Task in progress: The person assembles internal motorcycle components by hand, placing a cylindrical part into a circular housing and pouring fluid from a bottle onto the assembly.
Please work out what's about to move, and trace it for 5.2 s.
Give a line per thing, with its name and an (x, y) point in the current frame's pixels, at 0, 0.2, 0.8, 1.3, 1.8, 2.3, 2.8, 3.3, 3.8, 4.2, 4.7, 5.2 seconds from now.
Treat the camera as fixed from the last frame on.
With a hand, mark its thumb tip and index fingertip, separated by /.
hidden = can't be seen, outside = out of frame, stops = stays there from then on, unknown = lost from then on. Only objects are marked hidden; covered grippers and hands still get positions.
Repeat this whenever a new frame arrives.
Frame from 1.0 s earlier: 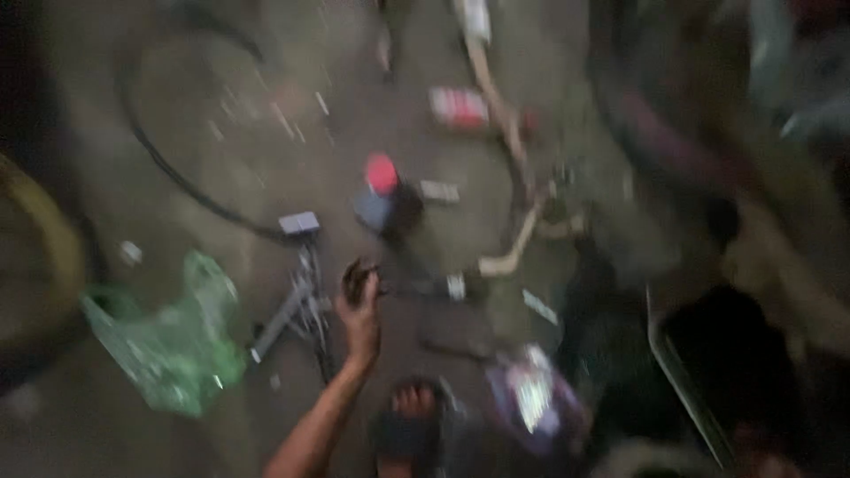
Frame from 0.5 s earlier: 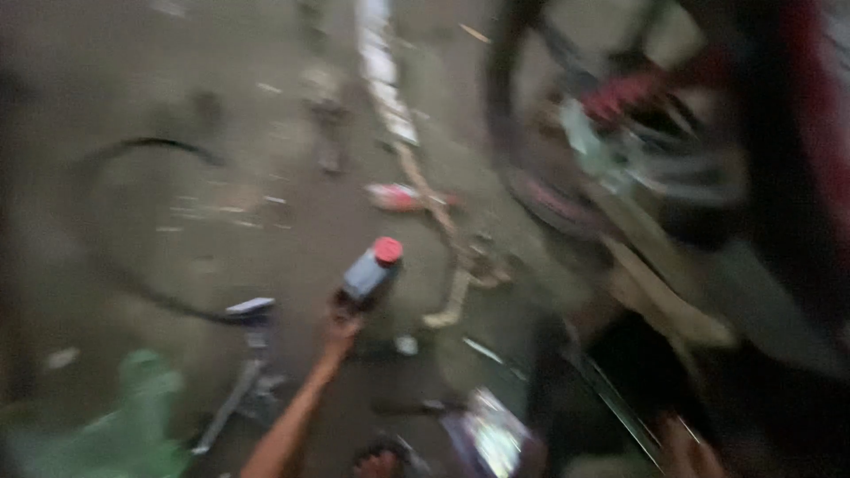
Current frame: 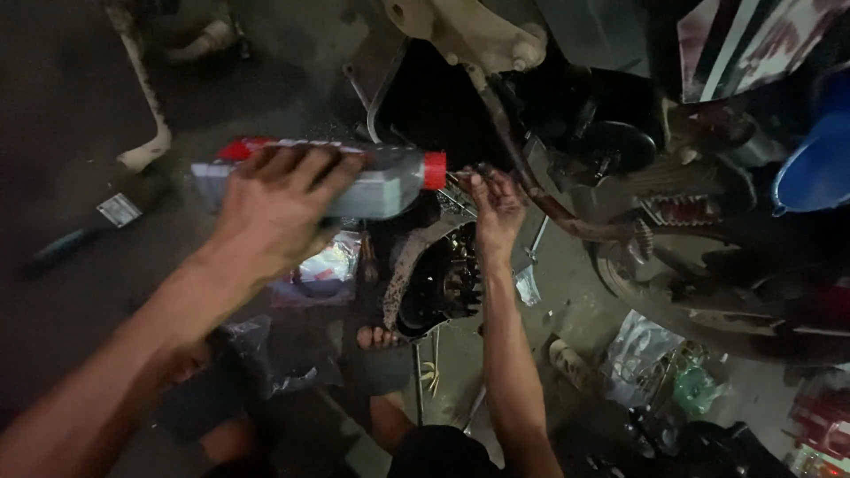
gray oil bottle with red cap: (319, 181) (337, 153) (359, 144) (355, 144) (341, 161) (310, 179) (312, 161) (323, 160) (319, 163) (309, 158) (292, 162) (300, 181)
small cylindrical metal part: (464, 177) (468, 163) (481, 161) (480, 158) (473, 155) (468, 168) (464, 162) (473, 170) (469, 170) (465, 165) (457, 162) (448, 159)
left hand: (328, 232)/(354, 158) (339, 198)/(392, 144) (371, 197)/(420, 134) (378, 187)/(411, 133) (357, 187)/(378, 145) (328, 218)/(343, 160) (348, 179)/(368, 152) (360, 176)/(380, 151) (359, 183)/(381, 155) (364, 187)/(384, 160) (355, 186)/(366, 155) (308, 229)/(307, 156)
right hand: (473, 180)/(479, 171) (465, 175)/(469, 171) (470, 171)/(473, 162) (465, 166)/(485, 146) (478, 157)/(481, 144) (468, 162)/(479, 149) (475, 174)/(476, 154) (476, 167)/(470, 167) (469, 164)/(466, 172) (471, 151)/(468, 168) (437, 128)/(429, 140) (456, 151)/(461, 133)

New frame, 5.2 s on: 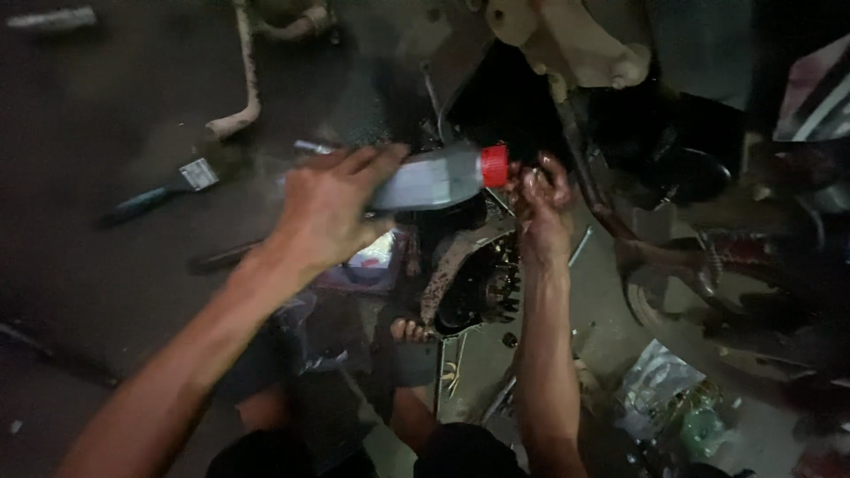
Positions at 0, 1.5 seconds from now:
gray oil bottle with red cap: (392, 182) (332, 193)
small cylindrical metal part: (519, 177) (532, 223)
left hand: (384, 228)/(396, 158) (389, 253)/(363, 194)
right hand: (530, 170)/(535, 152) (535, 220)/(528, 221)

